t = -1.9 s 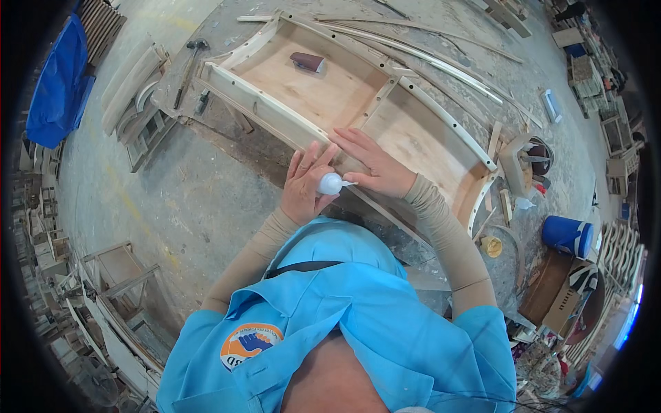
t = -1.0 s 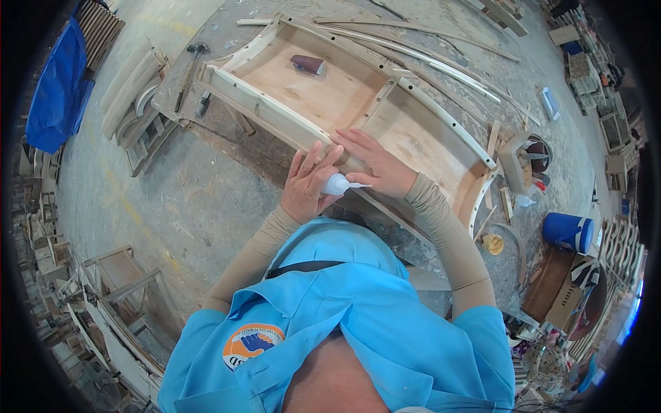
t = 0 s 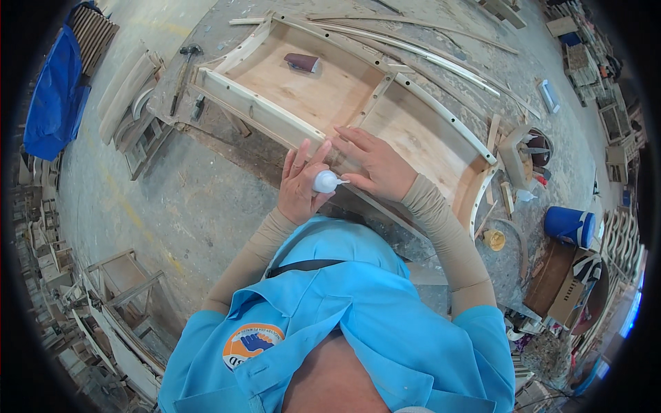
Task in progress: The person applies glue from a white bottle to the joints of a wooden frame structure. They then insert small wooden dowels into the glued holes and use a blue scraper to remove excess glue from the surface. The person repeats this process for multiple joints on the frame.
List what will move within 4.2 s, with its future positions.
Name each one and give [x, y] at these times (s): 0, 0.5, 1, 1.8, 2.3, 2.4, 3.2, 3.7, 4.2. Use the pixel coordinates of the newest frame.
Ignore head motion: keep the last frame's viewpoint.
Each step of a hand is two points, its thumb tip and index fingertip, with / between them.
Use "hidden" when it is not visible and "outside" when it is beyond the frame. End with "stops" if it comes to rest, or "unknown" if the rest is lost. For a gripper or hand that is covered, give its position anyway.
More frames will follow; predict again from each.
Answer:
white glue bottle with long nozzle: [325, 182] [331, 182] [337, 185] [256, 142] [255, 120] [254, 120] [280, 122] [288, 127] [286, 133]
left hand: [336, 188]/[324, 167] [337, 189]/[329, 170] [338, 191]/[334, 173] [252, 148]/[261, 129] [243, 116]/[259, 108] [243, 113]/[256, 105] [275, 113]/[282, 107] [287, 126]/[287, 112] [286, 133]/[284, 117]

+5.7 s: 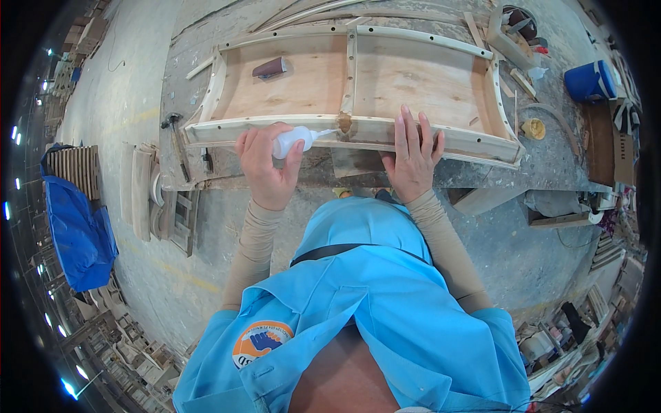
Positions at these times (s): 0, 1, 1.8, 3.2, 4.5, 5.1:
white glue bottle with long nozzle: [294, 140] [290, 133] [281, 129] [246, 155] [273, 135] [332, 140]
left hand: [301, 139]/[288, 129] [297, 132]/[283, 121] [276, 126]/[271, 118] [229, 154]/[250, 142] [282, 138]/[259, 133] [340, 147]/[335, 123]

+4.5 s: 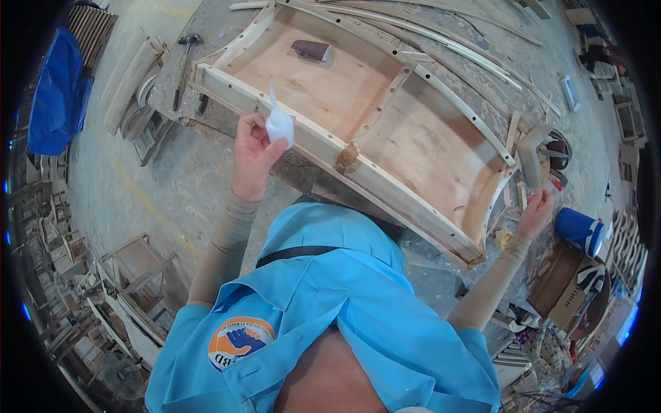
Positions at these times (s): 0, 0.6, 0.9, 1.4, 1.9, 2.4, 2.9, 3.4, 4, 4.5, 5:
white glue bottle with long nozzle: [279, 126] [331, 163] [321, 165] [278, 152] [242, 174] [343, 159] [384, 213] [371, 211] [385, 214] [407, 230] [414, 235]
left hand: [285, 135]/[266, 116] [334, 171]/[342, 151] [324, 176]/[326, 152] [285, 161]/[278, 139] [251, 180]/[238, 159] [342, 169]/[353, 144] [375, 222]/[388, 209] [362, 221]/[372, 206] [374, 223]/[389, 210] [397, 238]/[412, 226] [403, 245]/[418, 232]
right hand: [539, 189]/[538, 188] [514, 236]/[511, 233] [507, 256]/[506, 252] [536, 215]/[534, 212] [553, 167]/[552, 166] [488, 277]/[487, 274] [460, 265]/[460, 263] [469, 255]/[470, 258] [466, 254]/[468, 259] [440, 260]/[464, 251] [448, 260]/[471, 245]

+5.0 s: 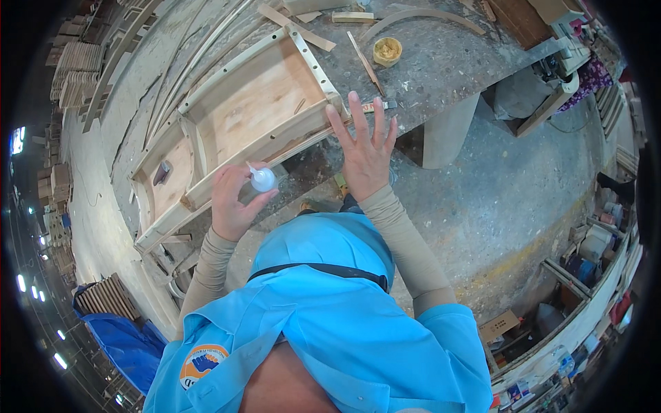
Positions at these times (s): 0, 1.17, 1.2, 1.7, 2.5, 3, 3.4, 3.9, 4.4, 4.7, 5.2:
white glue bottle with long nozzle: [262, 180] [270, 174] [268, 174] [245, 171] [253, 172] [247, 173] [241, 172] [242, 171] [240, 172] [235, 172] [226, 165]
left hand: [273, 193]/[255, 176] [278, 189]/[266, 170] [277, 188]/[265, 168] [255, 183]/[239, 165] [272, 182]/[244, 161] [262, 183]/[238, 163] [256, 180]/[235, 165] [256, 180]/[235, 163] [254, 179]/[234, 163] [245, 180]/[229, 162] [233, 171]/[222, 149]
right hand: [360, 141]/[330, 110] [377, 144]/[339, 118] [378, 141]/[341, 114] [353, 38]/[332, 14] outside [364, 32]/[362, 33] [368, 115]/[370, 114] [352, 108]/[352, 102] [345, 137]/[340, 103] [338, 145]/[330, 111] unknown

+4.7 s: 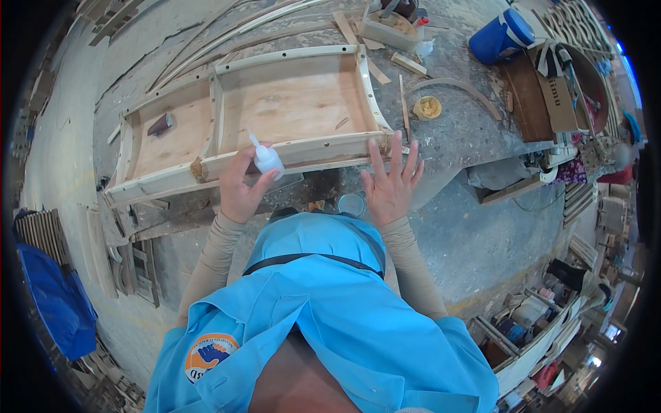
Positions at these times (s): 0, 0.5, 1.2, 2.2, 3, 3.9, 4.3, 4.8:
white glue bottle with long nozzle: [268, 160] [267, 150] [266, 140] [275, 135] [270, 134] [329, 133] [339, 136] [334, 140]
left hand: [276, 172]/[265, 147] [272, 160]/[268, 133] [272, 151]/[260, 123] [262, 129]/[274, 121] [258, 126]/[271, 120] [332, 129]/[330, 119] [344, 135]/[342, 125] [338, 138]/[334, 128]

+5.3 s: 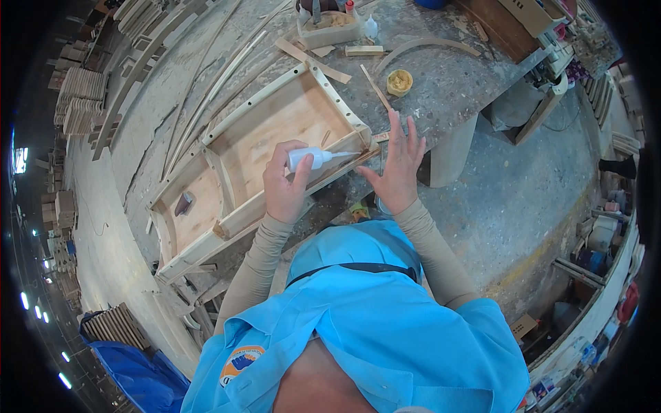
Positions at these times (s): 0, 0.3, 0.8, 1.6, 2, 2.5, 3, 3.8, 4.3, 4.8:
white glue bottle with long nozzle: [308, 159] [316, 154] [314, 148] [310, 141] [307, 139] [310, 141] [311, 143] [244, 172] [229, 204] [201, 266]
left hand: [310, 157]/[304, 149] [318, 152]/[313, 144] [318, 149]/[311, 139] [316, 142]/[307, 133] [313, 140]/[305, 131] [314, 141]/[307, 133] [312, 137]/[306, 130] [228, 171]/[241, 163] [217, 205]/[224, 197] [203, 269]/[198, 267]

